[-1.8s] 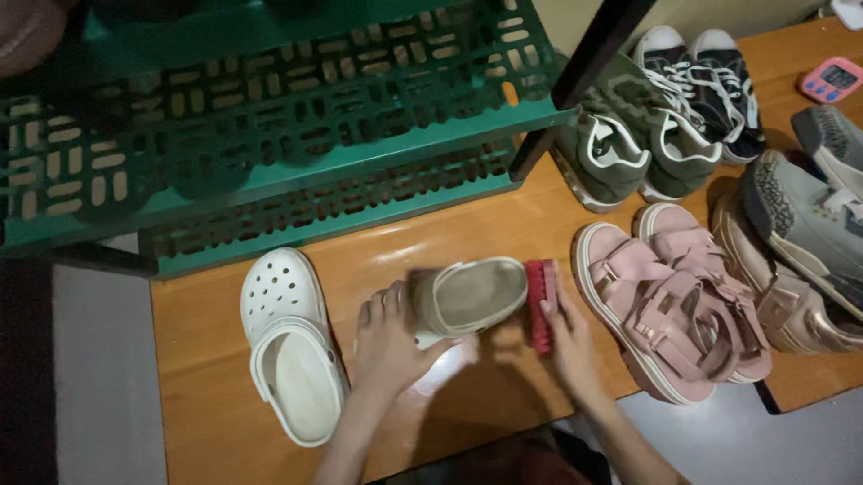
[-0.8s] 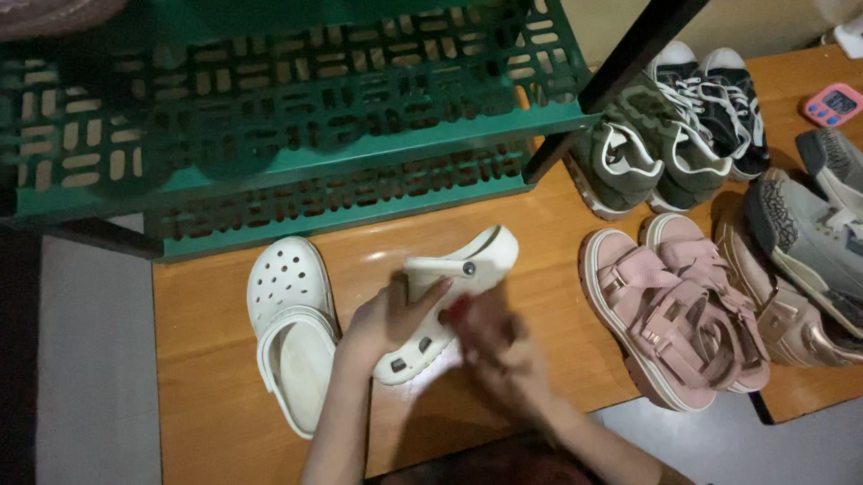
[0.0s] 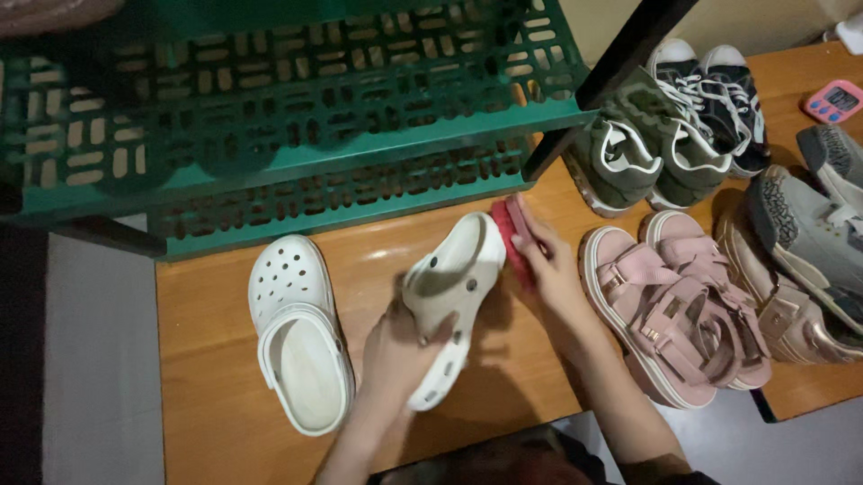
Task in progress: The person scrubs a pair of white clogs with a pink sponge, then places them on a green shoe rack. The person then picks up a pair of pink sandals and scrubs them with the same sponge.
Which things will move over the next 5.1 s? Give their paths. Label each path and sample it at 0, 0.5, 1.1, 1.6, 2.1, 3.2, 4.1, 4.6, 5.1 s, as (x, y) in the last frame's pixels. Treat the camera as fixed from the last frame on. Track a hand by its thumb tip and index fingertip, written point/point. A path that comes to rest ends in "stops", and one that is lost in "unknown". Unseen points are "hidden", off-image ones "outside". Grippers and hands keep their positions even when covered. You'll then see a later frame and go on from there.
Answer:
white clog (right foot): (452, 303) (457, 298) (467, 340) (464, 325) (457, 329) (481, 319) (496, 357) (482, 300) (476, 286)
pink and red scrubbing sponge: (516, 238) (545, 292) (511, 278) (480, 271) (455, 327) (543, 343) (513, 309) (524, 295) (515, 319)
left hand: (454, 320)/(408, 281) (454, 350)/(398, 294) (455, 376)/(434, 305) (470, 356)/(427, 293) (441, 375)/(414, 297) (476, 332)/(468, 287) (486, 400)/(442, 321) (493, 340)/(437, 289) (462, 346)/(414, 272)
right hand: (520, 241)/(520, 205) (546, 299)/(551, 256) (516, 297)/(501, 264) (484, 298)/(457, 265) (457, 366)/(426, 331) (549, 348)/(550, 306) (525, 323)/(515, 312) (516, 325)/(521, 293) (509, 329)/(520, 292)

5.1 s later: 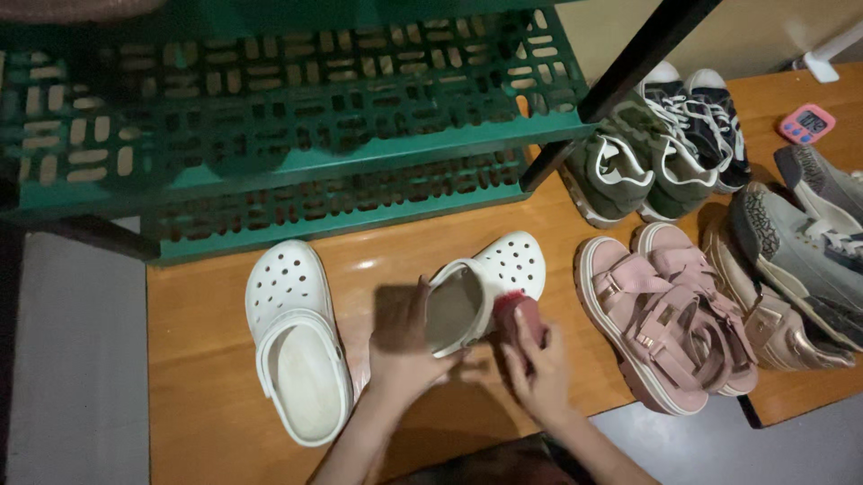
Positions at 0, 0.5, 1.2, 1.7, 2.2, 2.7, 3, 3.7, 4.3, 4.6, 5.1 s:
white clog (right foot): (483, 291) (475, 277) (495, 306) (493, 303) (493, 314) (481, 301) (481, 298) (476, 282) (475, 282) (468, 292) (480, 288)
pink and red scrubbing sponge: (519, 325) (544, 286) (563, 275) (542, 278) (537, 259) (524, 260) (537, 259) (547, 253) (539, 248) (519, 250) (525, 289)
left hand: (467, 351)/(423, 276) (475, 342)/(433, 285) (476, 360)/(446, 288) (473, 355)/(446, 287) (472, 352)/(458, 297) (457, 326)/(452, 296) (462, 339)/(450, 298) (465, 338)/(431, 284) stops
right hand: (513, 334)/(524, 298) (529, 323)/(537, 291) (552, 303)/(560, 266) (540, 291)/(545, 262) (534, 288)/(539, 257) (528, 279)/(528, 265) (538, 282)/(541, 252) (536, 280)/(542, 256) (531, 273)/(539, 246) (514, 271)/(511, 243) (528, 305)/(526, 270)

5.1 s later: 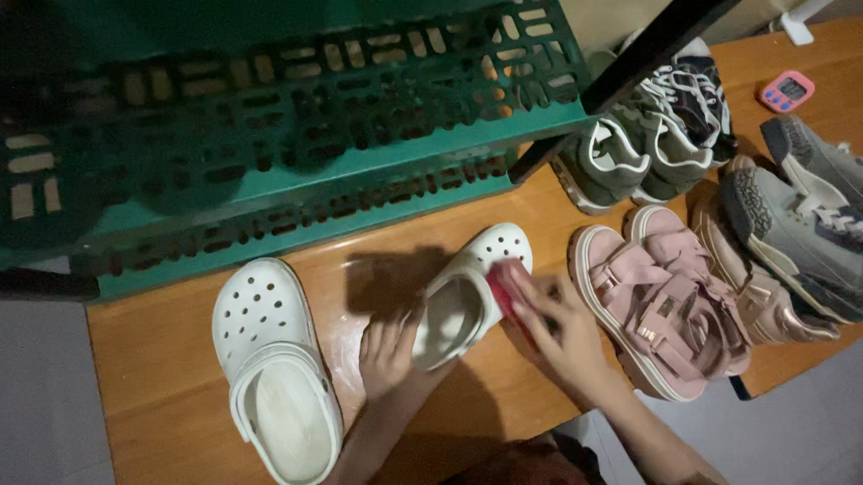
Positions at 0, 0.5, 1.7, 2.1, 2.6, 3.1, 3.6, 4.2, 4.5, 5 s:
white clog (right foot): (468, 296) (467, 294) (473, 321) (469, 314) (474, 300) (473, 294) (467, 298) (462, 302) (460, 296) (464, 288)
pink and red scrubbing sponge: (516, 296) (517, 301) (482, 275) (469, 286) (547, 226) (533, 321) (509, 338) (483, 287) (480, 346) (487, 311)
left hand: (456, 348)/(420, 300) (456, 350)/(415, 296) (444, 354)/(449, 320) (441, 349)/(447, 316) (444, 357)/(439, 316) (459, 356)/(427, 321) (447, 349)/(429, 326) (455, 366)/(405, 305) (452, 358)/(388, 300) (462, 381)/(409, 297)
right hand: (520, 313)/(516, 276) (520, 322)/(520, 286) (492, 313)/(477, 282) (465, 316)/(454, 280) (551, 233)/(552, 213) (518, 347)/(534, 321) (507, 356)/(507, 345) (477, 317)/(474, 289) (474, 374)/(474, 362) (482, 344)/(486, 329)

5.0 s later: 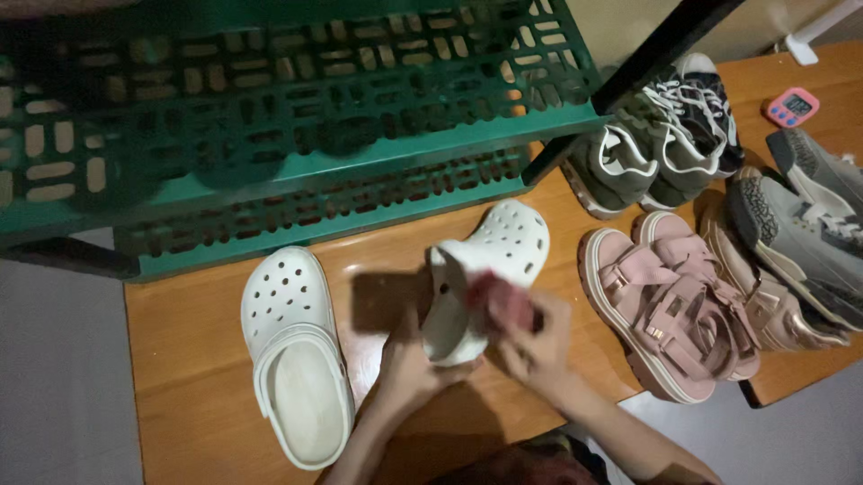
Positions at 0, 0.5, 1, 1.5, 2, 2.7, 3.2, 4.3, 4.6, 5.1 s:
white clog (right foot): (481, 280) (497, 300) (500, 299) (498, 300) (500, 301) (505, 309) (509, 306) (474, 284) (473, 277) (480, 287)
pink and red scrubbing sponge: (503, 302) (536, 260) (572, 266) (545, 274) (544, 226) (507, 248) (564, 238) (540, 289) (544, 223) (508, 320)
left hand: (479, 368)/(427, 289) (459, 369)/(452, 291) (471, 367)/(449, 287) (466, 369)/(453, 289) (467, 372)/(453, 287) (470, 367)/(456, 290) (473, 368)/(458, 293) (459, 342)/(407, 279) (457, 332)/(418, 285) (478, 354)/(436, 299)
right hand: (498, 334)/(502, 318) (540, 280)/(541, 253) (559, 294)/(569, 266) (544, 291)/(544, 259) (546, 251)/(543, 218) (516, 263)/(495, 244) (561, 244)/(545, 225) (538, 303)/(561, 265) (552, 205)/(536, 208) (500, 337)/(517, 300)

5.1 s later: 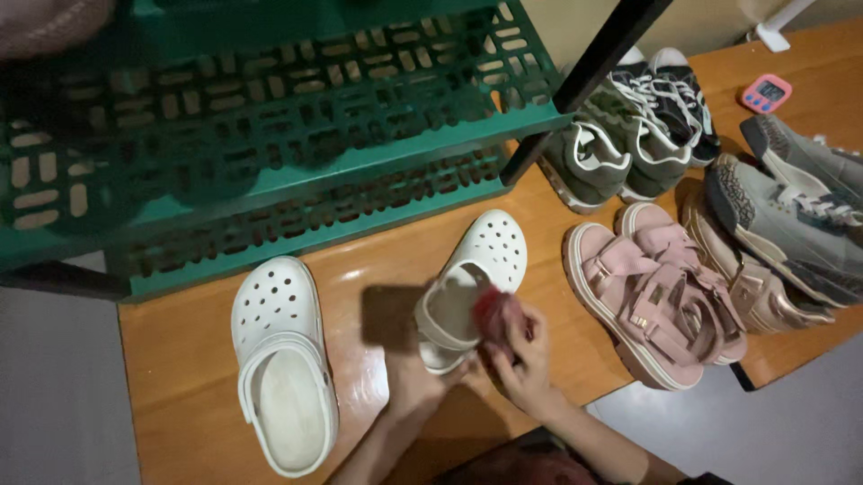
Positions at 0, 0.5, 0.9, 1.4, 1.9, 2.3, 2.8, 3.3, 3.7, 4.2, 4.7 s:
white clog (right foot): (469, 290) (471, 286) (480, 286) (487, 291) (530, 316) (522, 306) (522, 303) (522, 305) (521, 309) (511, 295) (511, 295)
white clog (left foot): (283, 364) (283, 364) (283, 364) (283, 364) (283, 364) (283, 364) (283, 364) (283, 364) (283, 364) (283, 364) (353, 340)
pink and red scrubbing sponge: (499, 321) (496, 275) (531, 347) (522, 312) (553, 364) (540, 329) (540, 317) (546, 314) (590, 357) (473, 385) (438, 284)
left hand: (471, 357)/(425, 305) (482, 358)/(434, 308) (478, 289)/(467, 269) (496, 269)/(503, 252) (539, 292)/(531, 273) (516, 273)/(513, 257) (496, 272)/(497, 256) (487, 272)/(494, 256) (474, 255)/(480, 238) (383, 301)/(324, 260) (374, 348)/(330, 294)
right hand: (492, 339)/(505, 300) (490, 296)/(491, 256) (532, 352)/(521, 326) (512, 337)/(519, 297) (550, 392)/(552, 341) (525, 352)/(526, 325) (540, 346)/(519, 315) (572, 361)/(542, 318) (624, 388)/(585, 357) (503, 389)/(483, 366) (450, 307)/(442, 252)

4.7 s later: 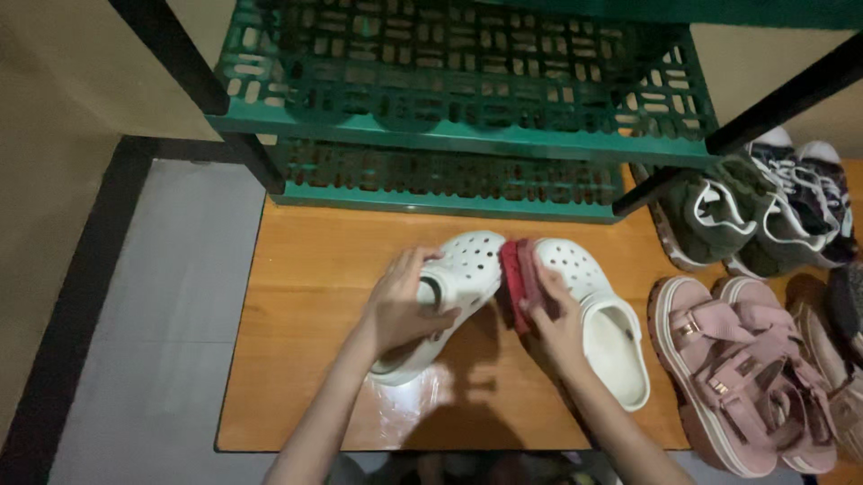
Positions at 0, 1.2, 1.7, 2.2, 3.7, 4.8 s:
white clog (left foot): (438, 302) (436, 280) (438, 286) (442, 282) (463, 343) (442, 321)
pink and red scrubbing sponge: (522, 283) (504, 268) (505, 245) (511, 253) (555, 315) (458, 337)
left hand: (455, 313)/(436, 254) (417, 239)/(436, 238) (420, 243)/(431, 236) (417, 254)/(435, 235) (447, 294)/(460, 287) (426, 277)/(437, 271)
right hand: (527, 306)/(535, 257) (493, 303)/(492, 267) (499, 271)/(509, 223) (509, 288)/(515, 242) (534, 339)/(559, 308) (453, 348)/(451, 327)

